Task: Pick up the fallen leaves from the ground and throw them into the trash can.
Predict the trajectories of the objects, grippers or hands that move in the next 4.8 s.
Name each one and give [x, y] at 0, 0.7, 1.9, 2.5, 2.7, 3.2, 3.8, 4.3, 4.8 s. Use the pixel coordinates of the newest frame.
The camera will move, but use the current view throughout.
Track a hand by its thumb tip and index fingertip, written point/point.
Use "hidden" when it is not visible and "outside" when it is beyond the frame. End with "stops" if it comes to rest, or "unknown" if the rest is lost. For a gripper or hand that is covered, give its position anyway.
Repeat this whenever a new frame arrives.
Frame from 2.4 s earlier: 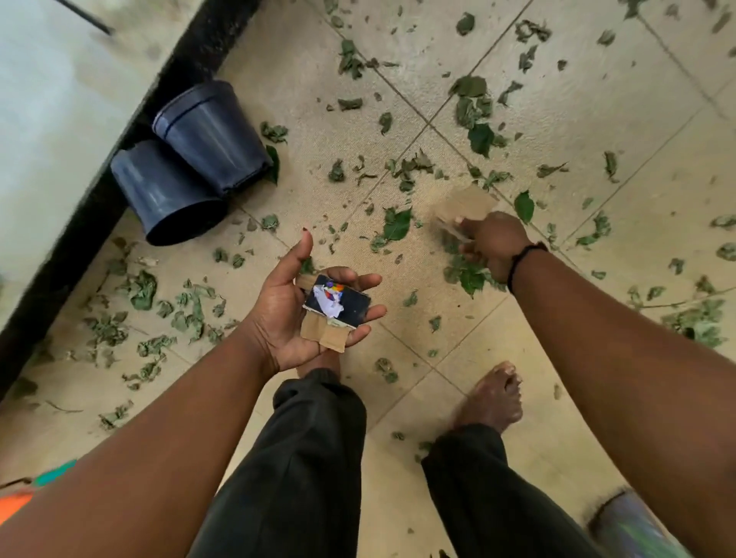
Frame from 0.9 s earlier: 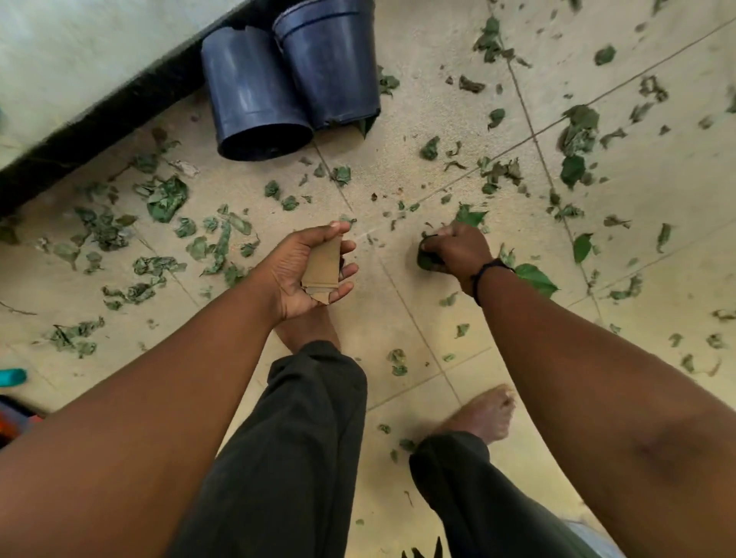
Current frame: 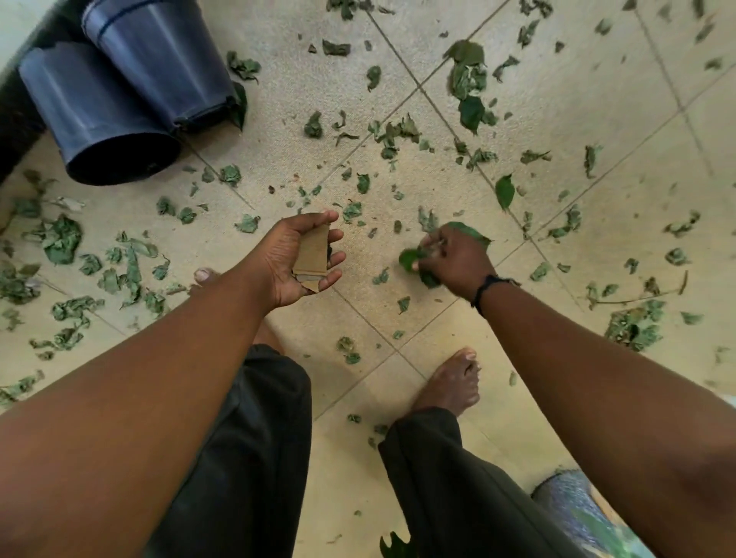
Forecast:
stack of cardboard scraps: [312, 253] [363, 264] [374, 267] [385, 249] [380, 253] [371, 258] [372, 240] [338, 214] [339, 241]
bunch of fresh green leaves: [421, 265] [465, 242] [442, 265] [503, 194] [499, 209] [426, 286] [484, 193] [492, 200] [468, 283]
left hand: [330, 216]/[338, 218] [389, 230]/[396, 233] [397, 229]/[405, 239] [404, 205]/[416, 222] [397, 209]/[412, 228] [387, 212]/[403, 231] [386, 192]/[404, 211] [350, 160]/[373, 183] [353, 193]/[370, 214]
right hand: [417, 263]/[423, 252] [469, 248]/[477, 246] [442, 272]/[450, 269] [508, 195]/[533, 162] [501, 205]/[507, 200] [439, 284]/[430, 262] [479, 195]/[492, 185] [490, 196]/[503, 190] [475, 280]/[484, 269]

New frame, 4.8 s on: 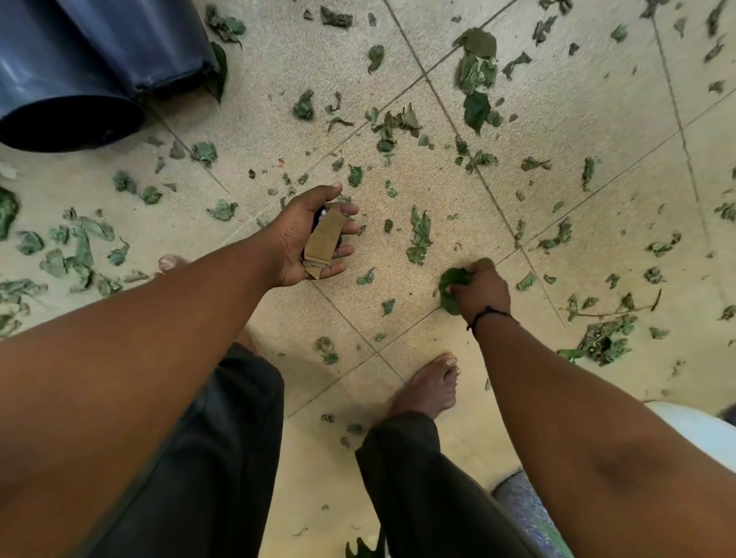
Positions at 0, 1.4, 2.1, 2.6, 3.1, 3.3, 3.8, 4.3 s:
stack of cardboard scraps: [324, 240] [340, 227] [387, 298] [500, 410] [532, 394] [521, 376] [525, 373] [519, 358]
bunch of fresh green leaves: [453, 289] [476, 117] [449, 308] [537, 409] [607, 390] [605, 365] [629, 380] [563, 353]
left hand: [343, 189]/[360, 213] [364, 177]/[376, 204] [415, 259]/[422, 281] [546, 378]/[539, 398] [573, 383]/[556, 398] [559, 366]/[542, 382] [559, 360]/[547, 375] [555, 347]/[543, 363]
right hand: [460, 287]/[470, 276] [479, 104]/[493, 87] [451, 304]/[459, 296] [530, 406]/[533, 405] [612, 397]/[603, 393] [609, 369]/[606, 362] [636, 381]/[636, 372] [565, 359]/[565, 352]

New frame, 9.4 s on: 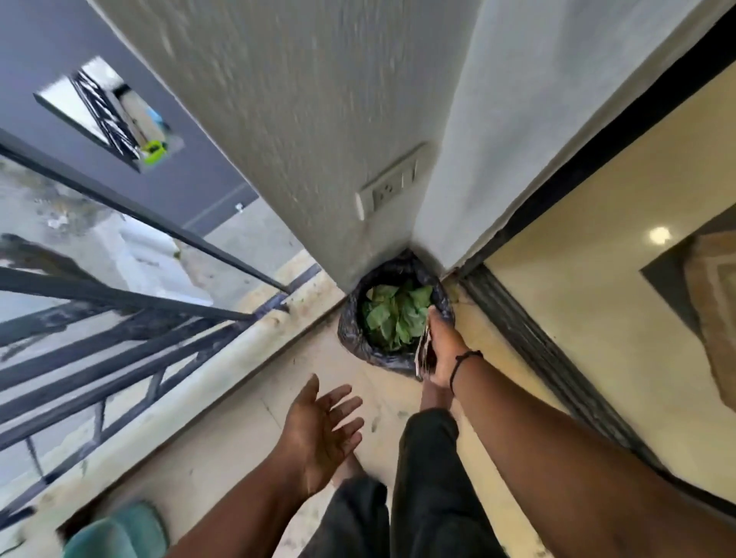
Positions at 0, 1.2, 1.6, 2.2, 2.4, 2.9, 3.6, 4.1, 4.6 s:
stack of cardboard scraps: [424, 349] [411, 327] [411, 327] hidden hidden hidden hidden hidden hidden
left hand: [317, 377]/[356, 391] [343, 476]/[370, 484] outside unknown
right hand: [428, 304]/[409, 329] [427, 551]/[453, 496] outside unknown

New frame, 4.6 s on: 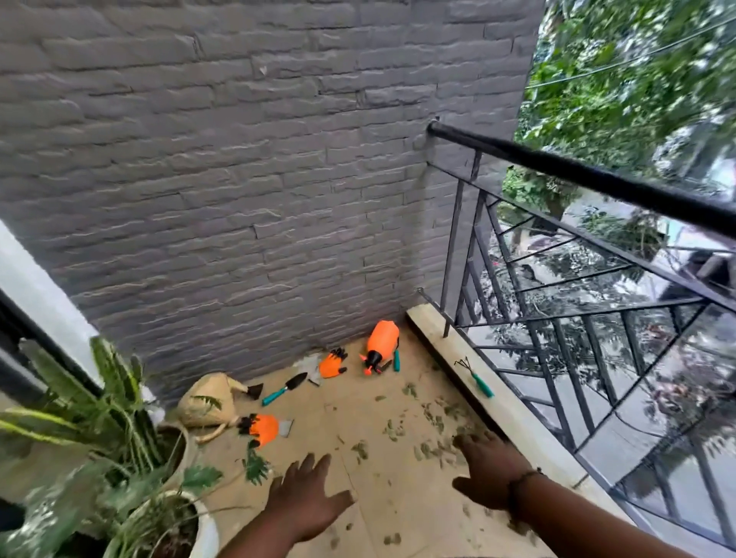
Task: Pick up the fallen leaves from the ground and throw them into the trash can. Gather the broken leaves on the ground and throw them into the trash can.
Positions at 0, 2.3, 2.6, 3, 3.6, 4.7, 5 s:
pile of dry broken leaves: [435, 435] [435, 435] [435, 435] [435, 435] [431, 430] [417, 434] [424, 424]
left hand: [355, 489]/[326, 451] [388, 389]/[375, 387] [403, 409]/[395, 401] [387, 399]/[381, 389] [359, 414]/[343, 400] [386, 408]/[385, 391] [398, 400]/[397, 384]
right hand: [450, 477]/[454, 440] [436, 396]/[441, 392] [443, 404]/[451, 400] [425, 374]/[433, 365] [390, 403]/[395, 390] [400, 377]/[410, 368] [402, 402]/[405, 398]

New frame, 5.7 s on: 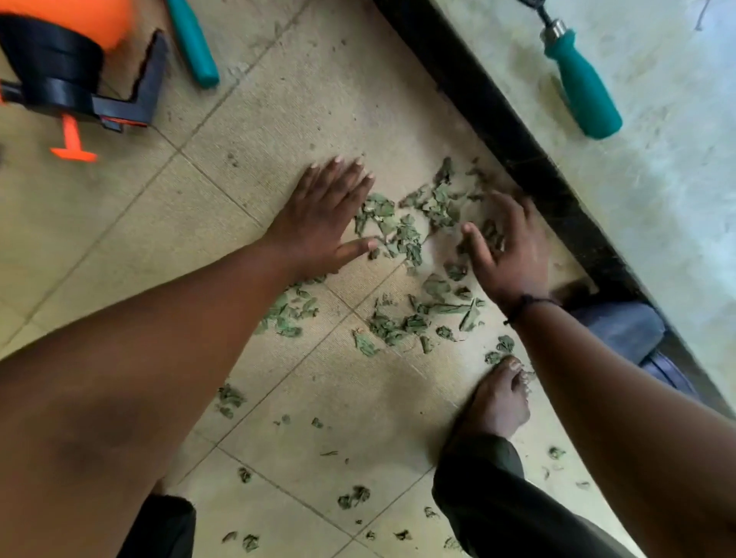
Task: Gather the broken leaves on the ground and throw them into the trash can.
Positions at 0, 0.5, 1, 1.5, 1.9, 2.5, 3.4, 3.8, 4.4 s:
pile of dry broken leaves: [414, 259] [410, 260] [375, 308] [349, 324] [371, 297] [363, 304] [342, 337] [330, 339] [340, 349]
left hand: [375, 241]/[365, 173] [401, 256]/[406, 197] [355, 379]/[344, 297] outside/[158, 416] [248, 360]/[221, 289] [346, 252]/[318, 181] [145, 331]/[122, 277] [94, 370]/[59, 320] [291, 462]/[254, 391]
right hand: [467, 224]/[495, 195] [416, 237]/[449, 187] [373, 338]/[400, 265] [381, 443]/[428, 387] [453, 314]/[492, 298] [413, 258]/[451, 218] [252, 332]/[293, 276] [190, 345]/[158, 307] [266, 387]/[263, 357]

